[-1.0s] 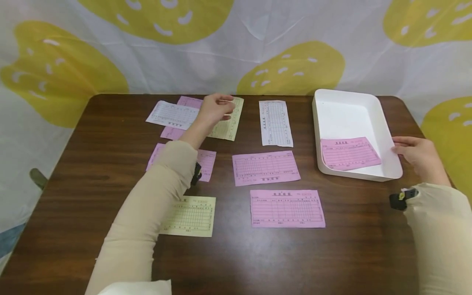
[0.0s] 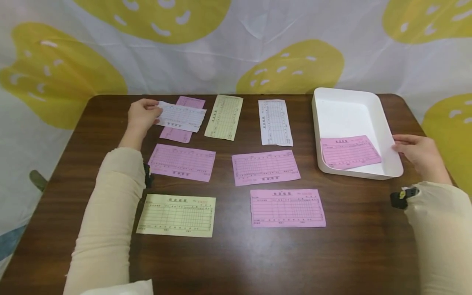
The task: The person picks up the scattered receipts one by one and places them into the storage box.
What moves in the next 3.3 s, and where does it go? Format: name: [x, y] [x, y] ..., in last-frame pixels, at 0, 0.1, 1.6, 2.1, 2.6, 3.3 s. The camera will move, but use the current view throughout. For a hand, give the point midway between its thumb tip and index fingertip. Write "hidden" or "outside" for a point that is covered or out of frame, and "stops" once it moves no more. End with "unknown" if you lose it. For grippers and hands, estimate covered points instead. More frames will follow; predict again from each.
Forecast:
white receipt: [177, 116] [177, 116] [177, 117] [179, 116] [179, 112] [197, 98]
left hand: [167, 109] [164, 110] [159, 121] [160, 122] [164, 108] [178, 97]

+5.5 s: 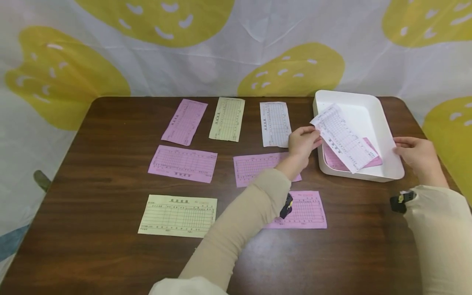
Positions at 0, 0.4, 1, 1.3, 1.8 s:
white receipt: [343, 138] [346, 147] stops
left hand: [317, 132] [326, 133] [324, 130] [314, 128] [267, 121]

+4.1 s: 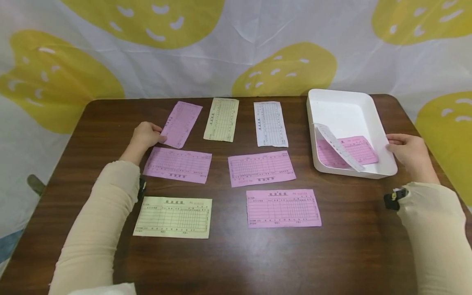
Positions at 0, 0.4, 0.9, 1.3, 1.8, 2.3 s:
pink receipt: [181, 125] [184, 127] [184, 126] [183, 125] [183, 118] [211, 113]
left hand: [171, 136] [172, 136] [171, 134] [169, 131] [174, 123] [199, 118]

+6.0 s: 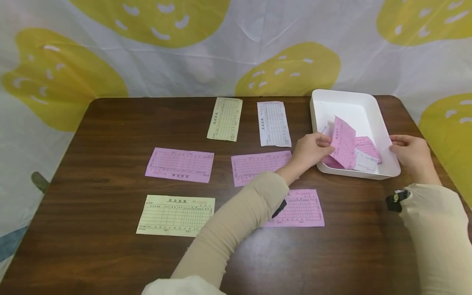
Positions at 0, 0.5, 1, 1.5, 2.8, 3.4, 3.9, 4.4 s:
left hand: [330, 145] [320, 143] [282, 128] [247, 117] [218, 126] [215, 127] stops

